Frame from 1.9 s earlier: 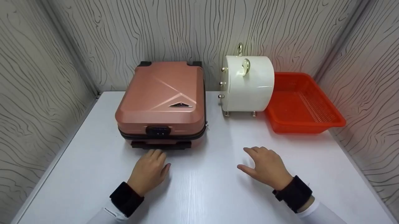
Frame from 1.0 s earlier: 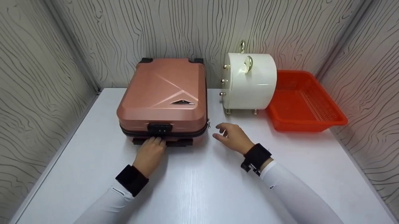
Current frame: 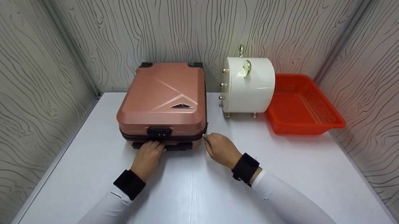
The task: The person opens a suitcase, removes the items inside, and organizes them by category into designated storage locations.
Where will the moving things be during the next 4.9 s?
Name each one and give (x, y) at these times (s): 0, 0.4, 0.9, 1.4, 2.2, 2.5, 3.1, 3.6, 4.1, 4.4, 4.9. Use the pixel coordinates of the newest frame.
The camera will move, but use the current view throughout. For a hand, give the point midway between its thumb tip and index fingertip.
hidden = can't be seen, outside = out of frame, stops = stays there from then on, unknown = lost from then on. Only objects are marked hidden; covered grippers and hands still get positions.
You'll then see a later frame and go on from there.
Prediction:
left hand: (169, 152) (169, 153) (169, 154) (173, 154) (175, 153) (167, 156) (129, 156) (119, 144) (121, 137) (126, 117) (136, 121)
right hand: (211, 148) (196, 155) (184, 154) (195, 133) (185, 123) (186, 123) (189, 124) (190, 124) (191, 125) (204, 131) (207, 137)

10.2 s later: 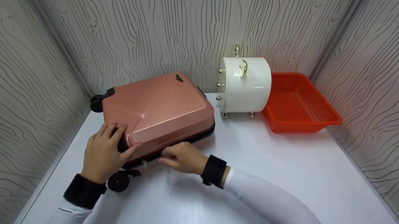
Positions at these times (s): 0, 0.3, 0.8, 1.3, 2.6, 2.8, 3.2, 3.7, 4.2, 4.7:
left hand: (138, 140) (133, 164) (149, 177) (146, 176) (104, 160) (105, 157) (108, 133) (128, 140) (158, 155) (146, 145)
right hand: (166, 164) (188, 131) (192, 123) (192, 123) (192, 123) (192, 123) (197, 128) (199, 134) (205, 114) (195, 126)

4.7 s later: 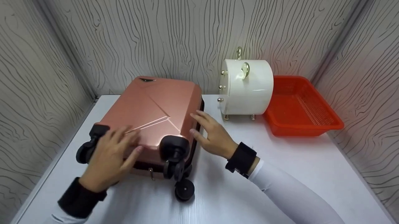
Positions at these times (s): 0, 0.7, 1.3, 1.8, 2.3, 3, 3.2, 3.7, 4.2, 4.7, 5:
rose-gold hard-shell suitcase: (153, 126) (154, 125) (167, 118) (173, 114) stops
left hand: (146, 145) (114, 142) (144, 138) (154, 134) (155, 134) (155, 134) (155, 134) (155, 134) (155, 133) (139, 132) (135, 156)
right hand: (195, 128) (174, 169) (208, 137) (208, 142) (206, 155) (183, 164) (171, 166) (159, 170) (155, 171) (168, 165) (191, 136)

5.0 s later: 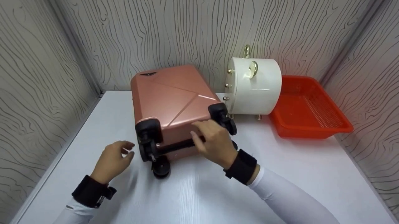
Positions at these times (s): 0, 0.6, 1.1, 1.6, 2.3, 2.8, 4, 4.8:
left hand: (139, 153) (156, 167) (156, 166) (152, 163) (148, 164) (137, 152) (162, 136) (175, 135)
right hand: (196, 135) (218, 118) (220, 117) (219, 117) (219, 119) (220, 119) (224, 132) (209, 120)

